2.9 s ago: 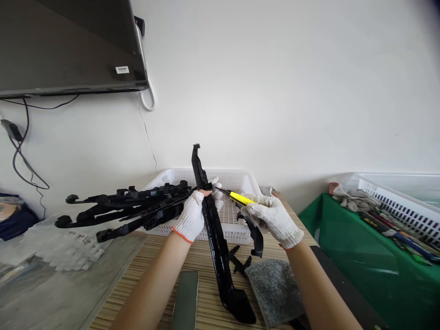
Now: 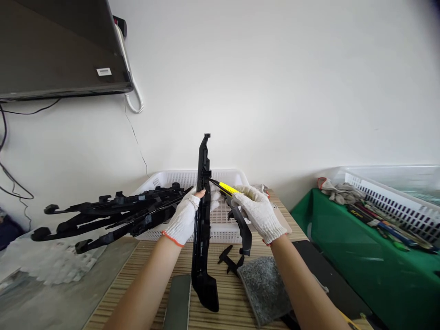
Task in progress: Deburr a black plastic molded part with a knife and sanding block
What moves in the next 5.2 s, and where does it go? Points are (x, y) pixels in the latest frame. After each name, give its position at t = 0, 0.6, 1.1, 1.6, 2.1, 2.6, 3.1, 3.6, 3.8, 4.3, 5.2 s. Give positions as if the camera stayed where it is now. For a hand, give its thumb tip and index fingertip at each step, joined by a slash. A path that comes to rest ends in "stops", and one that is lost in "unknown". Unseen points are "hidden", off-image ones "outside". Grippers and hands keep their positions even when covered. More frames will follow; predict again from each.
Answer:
long black plastic molded part: (202, 220) (201, 217) (197, 221) (198, 226) (199, 225) (208, 206) (211, 204) (207, 199) stops
yellow utility knife: (232, 191) (229, 199) (228, 201) (229, 197) (231, 193) (242, 186) (243, 184) (234, 198) (236, 196) stops
left hand: (207, 191)/(208, 184) (209, 194)/(205, 178) (202, 195)/(206, 183) (199, 191)/(207, 184) (202, 191)/(207, 188) (212, 191)/(215, 185) (214, 196)/(215, 183) (201, 183)/(214, 188) (198, 183)/(213, 188) (198, 182)/(210, 185) (207, 189)/(205, 179)
right hand: (232, 194)/(230, 189) (230, 199)/(231, 201) (229, 203)/(228, 202) (231, 198)/(231, 202) (232, 196)/(230, 196) (238, 190)/(237, 186) (239, 189)/(238, 189) (234, 200)/(233, 200) (234, 199)/(231, 198) (234, 199)/(231, 198) (235, 196)/(232, 194)

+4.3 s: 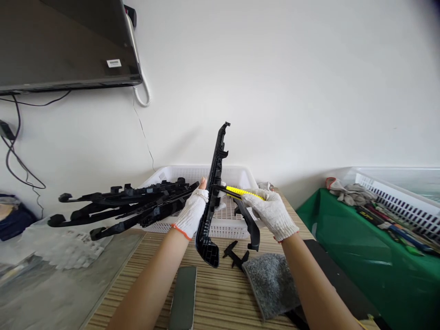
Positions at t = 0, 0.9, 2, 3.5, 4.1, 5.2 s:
long black plastic molded part: (212, 194) (212, 194) (212, 194) (215, 185) (216, 184) (223, 176)
yellow utility knife: (243, 192) (244, 190) (244, 189) (246, 186) (247, 186) (252, 180)
left hand: (205, 176)/(216, 180) (213, 184)/(212, 174) (217, 186)/(209, 171) (217, 187)/(212, 171) (219, 190)/(212, 171) (219, 188)/(218, 172)
right hand: (242, 195)/(238, 194) (243, 192)/(239, 190) (243, 192)/(240, 190) (245, 189)/(242, 192) (245, 188)/(242, 190) (252, 184)/(248, 188)

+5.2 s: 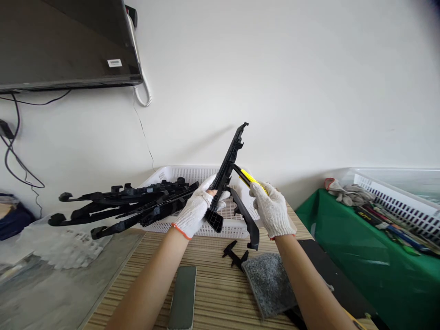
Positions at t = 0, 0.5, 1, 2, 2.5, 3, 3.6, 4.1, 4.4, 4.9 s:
yellow utility knife: (252, 181) (241, 193) (244, 190) (246, 189) (245, 190) (245, 190) (244, 191) (244, 190) (243, 193) (246, 189)
left hand: (219, 188)/(218, 172) (214, 176)/(216, 174) (213, 175)/(216, 173) (218, 191)/(214, 173) stops
right hand: (252, 184)/(248, 188) (247, 188)/(247, 200) (240, 196)/(240, 191) stops

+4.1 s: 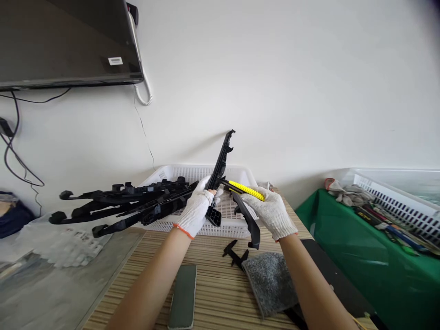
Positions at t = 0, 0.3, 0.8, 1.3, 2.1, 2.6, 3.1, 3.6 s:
long black plastic molded part: (217, 176) (216, 176) (216, 176) (217, 176) (208, 174) (211, 176) (212, 176) (216, 175)
left hand: (218, 191)/(212, 171) (218, 191)/(213, 171) (217, 191)/(214, 173) (218, 192)/(215, 174) (223, 187)/(217, 186) (225, 190)/(219, 186) (231, 193)/(224, 186) (230, 201)/(227, 182)

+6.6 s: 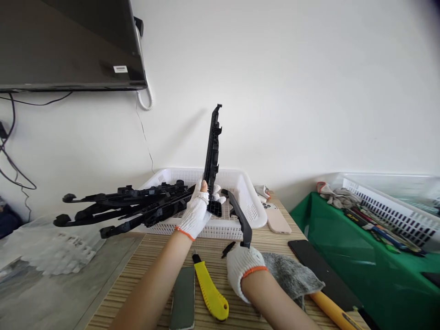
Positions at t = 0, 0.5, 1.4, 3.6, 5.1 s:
long black plastic molded part: (212, 163) (212, 165) (214, 164) outside (116, 328)
gray-green and white sanding block: (184, 298) (177, 299) (237, 218) outside outside
left hand: (209, 177)/(208, 175) (210, 177)/(209, 176) (210, 180)/(211, 179) outside outside

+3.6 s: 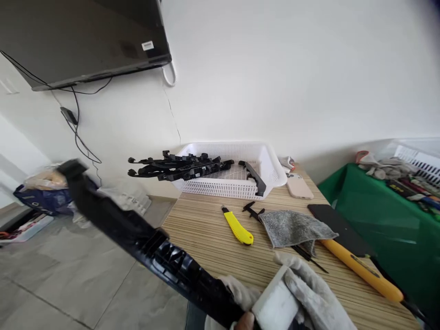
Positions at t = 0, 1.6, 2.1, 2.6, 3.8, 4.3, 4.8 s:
long black plastic molded part: (175, 268) (173, 230) (188, 236) (177, 231) (174, 239) (232, 260) (224, 251)
gray-green and white sanding block: (278, 303) (266, 269) (288, 280) (272, 265) (255, 244) hidden hidden
left hand: (228, 277)/(230, 268) (241, 251)/(229, 254) (243, 251)/(228, 254) (239, 249)/(225, 250) (241, 263)/(230, 255) (223, 245)/(225, 242) (227, 239)/(220, 240)
right hand: (281, 269)/(272, 262) (276, 260)/(273, 260) (302, 284)/(300, 279) (277, 264)/(288, 267) (257, 272)/(265, 241) unknown

